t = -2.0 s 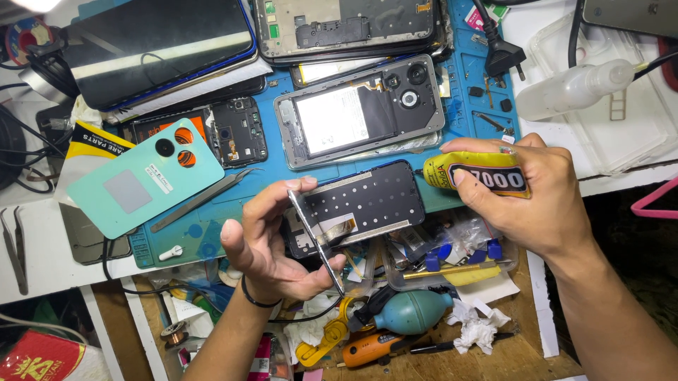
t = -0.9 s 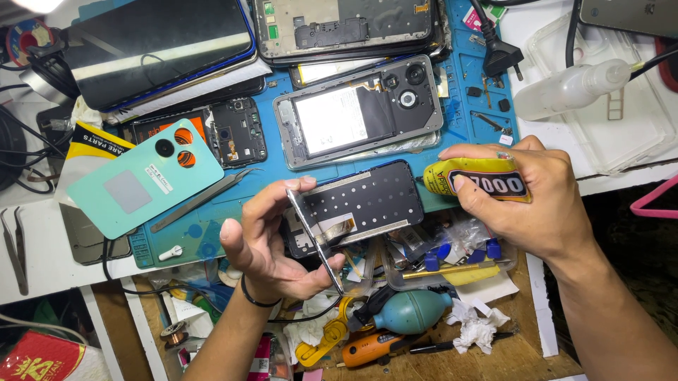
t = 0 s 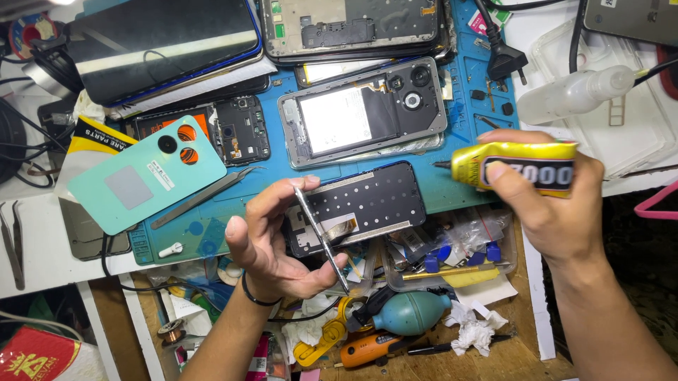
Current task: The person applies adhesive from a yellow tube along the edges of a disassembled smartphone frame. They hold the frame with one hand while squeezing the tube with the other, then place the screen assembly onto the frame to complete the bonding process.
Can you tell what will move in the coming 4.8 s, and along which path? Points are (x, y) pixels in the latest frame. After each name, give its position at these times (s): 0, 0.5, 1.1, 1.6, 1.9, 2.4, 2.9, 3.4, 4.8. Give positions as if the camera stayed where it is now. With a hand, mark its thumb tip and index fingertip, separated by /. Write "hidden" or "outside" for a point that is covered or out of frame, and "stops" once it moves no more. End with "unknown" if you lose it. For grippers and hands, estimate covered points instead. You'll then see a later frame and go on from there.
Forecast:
yellow T-7000 glue tube: (513, 169) (516, 166) (657, 275) (515, 283) (457, 291) (414, 298) (398, 296) (363, 302) (355, 295)
thin phone screen assembly: (321, 238) (324, 236) (322, 235) (324, 236) (330, 213) (318, 217) (331, 216) (337, 215) (330, 205)
left hand: (341, 255)/(233, 226) (338, 254)/(231, 229) (340, 255)/(231, 232) (338, 258)/(226, 229) (339, 250)/(228, 213) (339, 256)/(227, 203) (344, 251)/(225, 203) (344, 257)/(224, 206) (343, 250)/(231, 189)
right hand: (495, 167)/(488, 145) (511, 170)/(501, 140) (652, 265)/outside (499, 284)/(505, 254) (443, 293)/(447, 262) (405, 296)/(403, 269) (385, 295)/(383, 267) (351, 307)/(353, 272) (335, 295)/(345, 264)

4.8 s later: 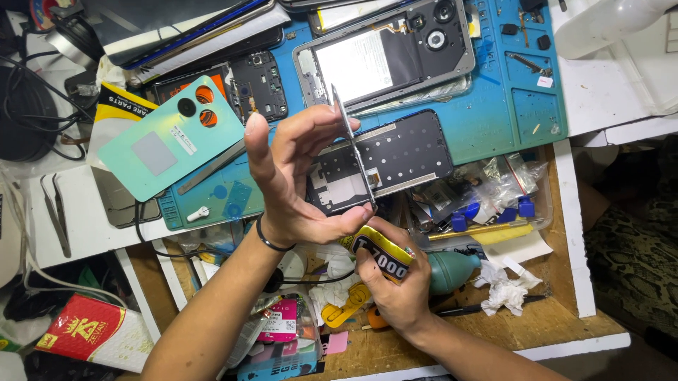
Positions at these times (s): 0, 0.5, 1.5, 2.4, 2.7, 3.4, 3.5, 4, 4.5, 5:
yellow T-7000 glue tube: (381, 252) (381, 252) (383, 252) (384, 251) (386, 251) (388, 249) (388, 249) (391, 249) stops
right hand: (362, 252)/(370, 222) (362, 253)/(371, 222) (363, 251)/(368, 222) (363, 250)/(370, 221) (366, 250)/(374, 221) (372, 249)/(380, 219) (372, 249)/(380, 220) (376, 248)/(384, 218) stops

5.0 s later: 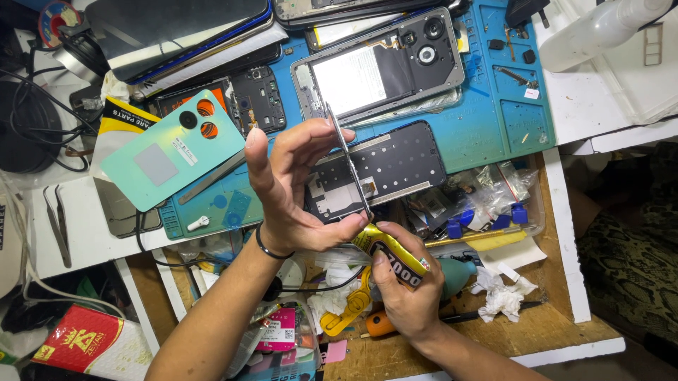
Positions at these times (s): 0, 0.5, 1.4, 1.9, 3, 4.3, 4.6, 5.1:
yellow T-7000 glue tube: (391, 255) (392, 255) (398, 253) (401, 252) (410, 251) (421, 248) (423, 248) (428, 247)
right hand: (378, 255)/(383, 227) (381, 255)/(386, 227) (388, 252)/(392, 227) (391, 252)/(395, 227) (398, 250)/(404, 224) (408, 247)/(414, 222) (411, 246)/(418, 221) (415, 247)/(421, 221)

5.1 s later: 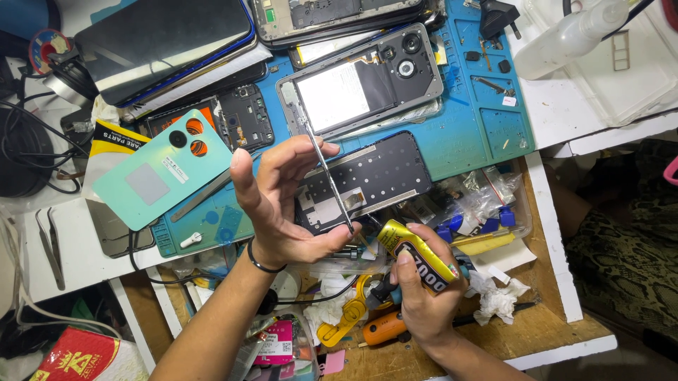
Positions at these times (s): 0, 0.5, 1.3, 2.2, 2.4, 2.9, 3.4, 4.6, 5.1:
yellow T-7000 glue tube: (416, 254) (421, 253) (426, 251) (435, 250) (436, 250) (440, 249) (446, 248) (441, 248) (450, 248)
right hand: (404, 254)/(409, 229) (409, 253)/(414, 227) (415, 249)/(422, 224) (422, 247)/(429, 224) (425, 246)/(431, 224) (430, 246)/(437, 225) (434, 245)/(443, 222) (430, 246)/(437, 223) (440, 244)/(447, 223)

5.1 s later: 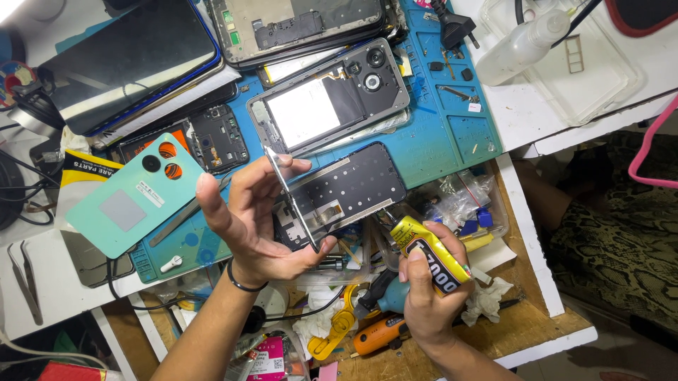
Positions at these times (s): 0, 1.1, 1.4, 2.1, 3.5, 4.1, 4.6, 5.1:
yellow T-7000 glue tube: (428, 254) (429, 254) (432, 254) (440, 249) (449, 247) (451, 244) (492, 222) (481, 187)
right hand: (418, 251)/(424, 230) (417, 251)/(423, 229) (421, 251)/(427, 228) (427, 247)/(435, 225) (435, 243)/(444, 221) (436, 241)/(445, 219) (475, 228)/(474, 203) (473, 192)/(461, 175)

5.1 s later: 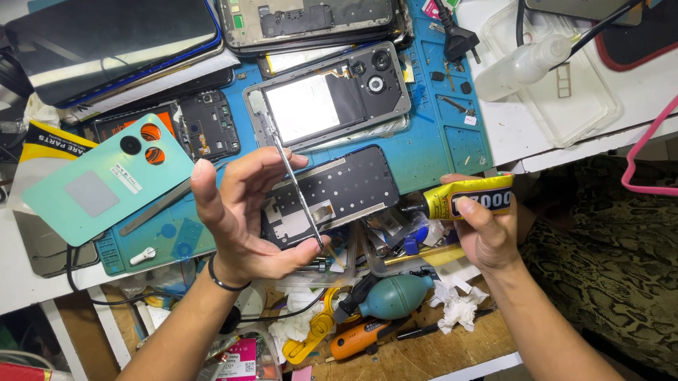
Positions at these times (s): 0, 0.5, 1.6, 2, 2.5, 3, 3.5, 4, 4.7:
yellow T-7000 glue tube: (468, 198) (468, 185) stops
right hand: (461, 203)/(450, 185) (464, 191)/(454, 176) (456, 187)/(449, 173) stops

